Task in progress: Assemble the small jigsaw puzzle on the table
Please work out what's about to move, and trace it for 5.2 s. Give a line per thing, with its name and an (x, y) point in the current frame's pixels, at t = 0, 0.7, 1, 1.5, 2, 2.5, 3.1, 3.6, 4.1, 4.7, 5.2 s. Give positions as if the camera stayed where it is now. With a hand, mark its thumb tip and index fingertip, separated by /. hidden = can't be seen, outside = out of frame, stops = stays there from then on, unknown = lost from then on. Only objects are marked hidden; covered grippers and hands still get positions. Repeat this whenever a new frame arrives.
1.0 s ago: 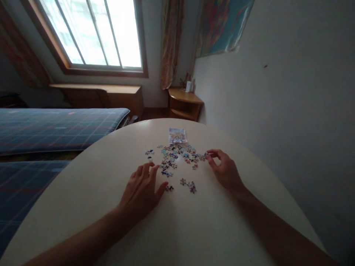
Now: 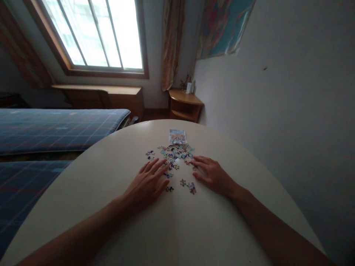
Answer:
gray patterned puzzle piece: (183, 183) (183, 183) (183, 183) (183, 183) (183, 183) (183, 183) (183, 188) stops
left hand: (167, 180)/(170, 166) (165, 178)/(168, 166) (167, 182)/(170, 162) (164, 175)/(167, 165) (161, 168)/(163, 165) (162, 170)/(165, 168) (160, 171)/(163, 171) (160, 170)/(162, 167) (161, 170)/(166, 165) (178, 189)/(176, 179) (176, 199)/(183, 193)
right hand: (194, 173)/(190, 161) (194, 172)/(188, 163) (193, 175)/(187, 169) (193, 175)/(187, 168) (187, 184)/(182, 178) (187, 193)/(181, 179) (188, 196)/(181, 188) (194, 197)/(182, 186) (190, 197)/(182, 188) (179, 193)/(176, 190) (192, 169)/(188, 165)

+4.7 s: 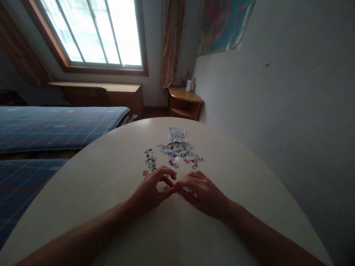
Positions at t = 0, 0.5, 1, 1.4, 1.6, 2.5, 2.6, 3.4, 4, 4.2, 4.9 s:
purple joined puzzle section: (189, 190) (191, 192) (191, 192) (191, 192) (191, 192) (191, 192) (192, 193) (195, 203) (196, 216) stops
gray patterned puzzle piece: (183, 189) (183, 189) (183, 188) (182, 186) hidden hidden hidden (180, 186) (180, 186) (180, 192) (182, 197)
orange and navy puzzle piece: (167, 188) (167, 188) (167, 188) (167, 188) (167, 188) (167, 188) (167, 188) (167, 188) (167, 188) (167, 188) (165, 208)
pale green puzzle piece: (194, 165) (190, 166) (192, 165) (189, 170) (190, 170) (190, 170) (190, 171) (191, 174) (190, 181) (190, 182) (191, 185)
left hand: (177, 188)/(175, 178) (176, 198)/(182, 192) (174, 204)/(187, 193) (175, 201)/(186, 192) (175, 211)/(190, 198) (174, 213)/(191, 199) (174, 213)/(191, 199) (168, 194)/(170, 197) (165, 188)/(174, 183) (166, 189)/(173, 187) (166, 203)/(176, 185)
right hand: (178, 192)/(175, 189) (192, 168)/(187, 164) (195, 166)/(192, 162) (191, 171)/(189, 168) (191, 171)/(189, 168) (192, 174)/(190, 166) (190, 185)/(187, 167) (193, 207)/(187, 179) (187, 199)/(180, 186) (186, 207)/(180, 197) (196, 203)/(185, 183)

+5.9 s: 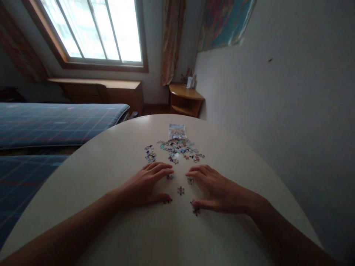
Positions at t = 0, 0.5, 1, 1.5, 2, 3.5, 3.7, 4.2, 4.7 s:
red puzzle piece: hidden hidden hidden hidden hidden (162, 177) (167, 181) (171, 184) (170, 188)
left hand: (169, 199)/(175, 173) (167, 180)/(170, 180) (161, 172)/(163, 173) (149, 163)/(153, 162) (147, 166)/(150, 164) (158, 177)/(161, 178) (165, 181)/(167, 183) (170, 183)/(173, 184) (169, 185)/(171, 186)
right hand: (194, 208)/(186, 178) (190, 190)/(186, 175) (192, 175)/(188, 169) (194, 168)/(191, 160) (194, 170)/(190, 162) (189, 177)/(184, 175) (185, 185)/(181, 182) (182, 194)/(181, 195) (180, 209)/(174, 202)

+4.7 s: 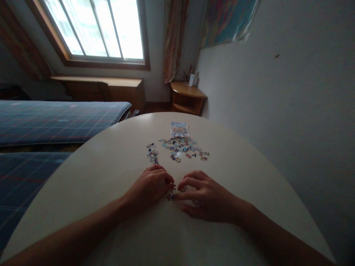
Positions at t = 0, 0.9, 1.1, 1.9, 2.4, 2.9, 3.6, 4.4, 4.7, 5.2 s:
left hand: (171, 184)/(173, 185) (171, 188)/(173, 188) (171, 188)/(173, 188) (171, 188)/(173, 189) (169, 191)/(172, 190) (169, 194)/(171, 193) (169, 194)/(171, 192) (149, 156)/(152, 155) (145, 155)/(147, 155) (151, 157)/(155, 151)
right hand: (182, 209)/(176, 201) (185, 222)/(174, 203) (185, 223)/(174, 204) (186, 227)/(173, 202) (185, 229)/(172, 201) (184, 228)/(172, 199) (186, 225)/(171, 199) (184, 204)/(175, 186) (193, 170)/(189, 165) (194, 168)/(188, 165)

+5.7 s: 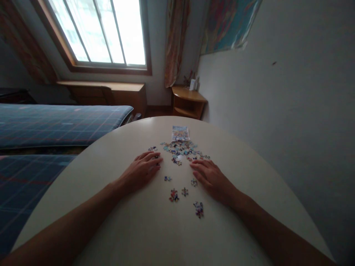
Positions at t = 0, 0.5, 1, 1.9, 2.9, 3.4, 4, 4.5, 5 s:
dark purple edge puzzle piece: (174, 160) (174, 160) (167, 163) (162, 168) (178, 186) (187, 193) (203, 220) (197, 211) (197, 210)
left hand: (158, 167)/(164, 161) (162, 168)/(171, 160) (162, 168)/(170, 161) (161, 168)/(163, 168) (179, 185)/(175, 188) (180, 197)/(180, 198) (179, 228)/(203, 219) (178, 221)/(200, 209) (177, 222)/(199, 213)
right hand: (194, 171)/(189, 166) (193, 172)/(188, 166) (193, 172)/(188, 167) (193, 173)/(189, 166) (185, 189)/(183, 183) (192, 195)/(188, 194) (208, 223)/(206, 222) (202, 211)/(200, 214) (201, 211)/(200, 212)

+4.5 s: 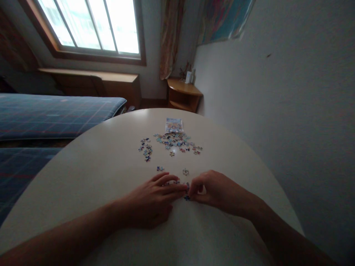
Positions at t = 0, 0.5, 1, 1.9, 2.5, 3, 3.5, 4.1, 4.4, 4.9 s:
dark purple edge puzzle piece: (187, 198) (188, 197) (188, 197) (188, 205) (191, 206) stops
left hand: (168, 207)/(191, 195) (168, 208)/(190, 199) (170, 208)/(191, 198) (173, 214)/(191, 207) (173, 218)/(191, 212) (168, 184)/(178, 178) (141, 148)/(143, 144) (147, 151)/(152, 149) (148, 152)/(151, 150) (148, 153)/(149, 153)
right hand: (193, 197)/(190, 200) (191, 197)/(190, 199) (192, 196)/(188, 188) (194, 191)/(190, 193) (209, 154)/(206, 150) (194, 157)/(193, 149) (189, 164)/(184, 157) (190, 161)/(186, 155) (189, 164)/(184, 159) (188, 165)/(184, 160)

